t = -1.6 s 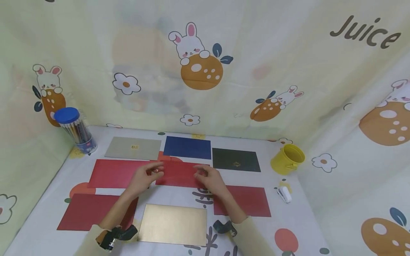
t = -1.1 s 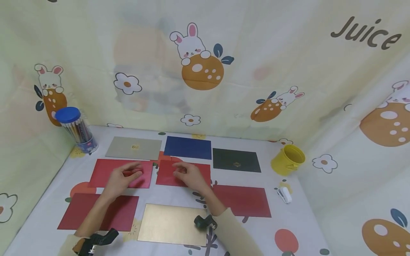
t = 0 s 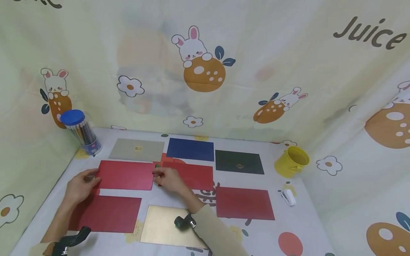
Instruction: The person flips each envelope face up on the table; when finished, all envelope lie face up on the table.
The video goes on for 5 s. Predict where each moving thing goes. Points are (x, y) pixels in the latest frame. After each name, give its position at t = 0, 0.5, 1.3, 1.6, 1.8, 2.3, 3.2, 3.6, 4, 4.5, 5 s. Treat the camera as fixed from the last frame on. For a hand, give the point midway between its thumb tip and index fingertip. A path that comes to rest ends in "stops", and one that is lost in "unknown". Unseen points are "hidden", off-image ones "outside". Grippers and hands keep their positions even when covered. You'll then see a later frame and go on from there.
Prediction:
right hand: (161, 174) (163, 173) (165, 169) (165, 169) (164, 168) (163, 167) (163, 166) (163, 169) (162, 173) stops

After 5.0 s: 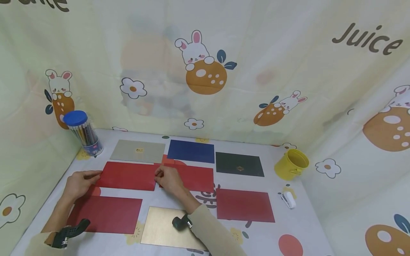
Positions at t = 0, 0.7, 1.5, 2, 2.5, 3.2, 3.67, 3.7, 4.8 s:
dark red envelope: (104, 215) (104, 215) (104, 215) (104, 215) (102, 214) (103, 214) (103, 213) (103, 213) (101, 207)
left hand: (111, 173) (111, 174) (97, 181) (91, 192) (94, 193) (92, 192) (92, 191) (92, 191) (89, 185)
right hand: (163, 175) (164, 175) (156, 189) (150, 205) stops

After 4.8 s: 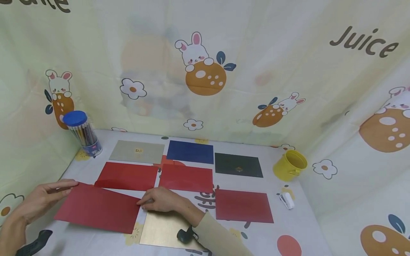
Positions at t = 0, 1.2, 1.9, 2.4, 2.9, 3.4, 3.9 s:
dark red envelope: (100, 207) (103, 204) (107, 187) (110, 190) (107, 195) (107, 205) (105, 211)
left hand: (88, 185) (90, 187) (85, 190) (89, 186) (90, 188) (92, 192) (94, 193)
right hand: (149, 204) (149, 206) (150, 187) (151, 181) (149, 186) (150, 193) (150, 196)

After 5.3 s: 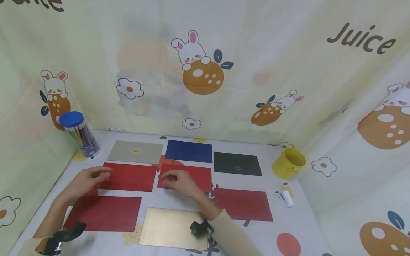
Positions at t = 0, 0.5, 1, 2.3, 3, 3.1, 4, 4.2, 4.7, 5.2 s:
gold envelope: (174, 228) (174, 228) (174, 228) (174, 228) (174, 228) (174, 228) (174, 228) (174, 228) (176, 226) (178, 212)
left hand: (122, 172) (162, 167) (167, 167) (169, 166) (169, 165) (169, 166) (171, 206) (169, 209) (168, 207) (168, 195)
right hand: (171, 179) (211, 165) (218, 171) (220, 168) (219, 167) (219, 167) (208, 201) (207, 204) (205, 208) (207, 196)

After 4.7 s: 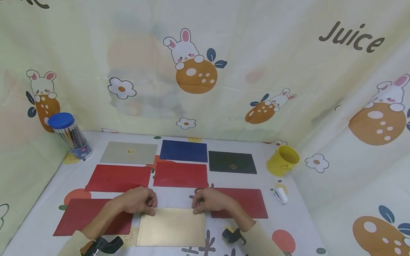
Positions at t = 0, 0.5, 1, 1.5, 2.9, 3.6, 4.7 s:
gold envelope: (172, 227) (174, 213) (176, 203) (174, 196) (176, 176) (177, 190) (176, 206)
left hand: (164, 208) (163, 195) (160, 185) (155, 179) (155, 169) (159, 179) (161, 191)
right hand: (200, 207) (203, 195) (207, 184) (211, 180) (212, 171) (211, 177) (209, 191)

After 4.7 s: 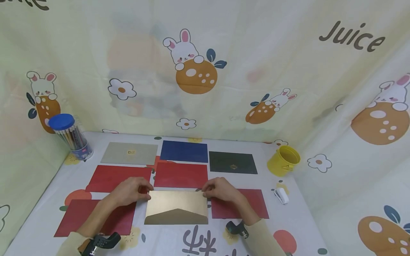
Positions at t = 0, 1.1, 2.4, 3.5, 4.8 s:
dark red envelope: (240, 203) (240, 203) (240, 203) (240, 203) (236, 180)
left hand: (161, 192) (162, 192) (213, 190) (219, 192) (217, 178)
right hand: (209, 191) (208, 191) (259, 186) (266, 189) (266, 182)

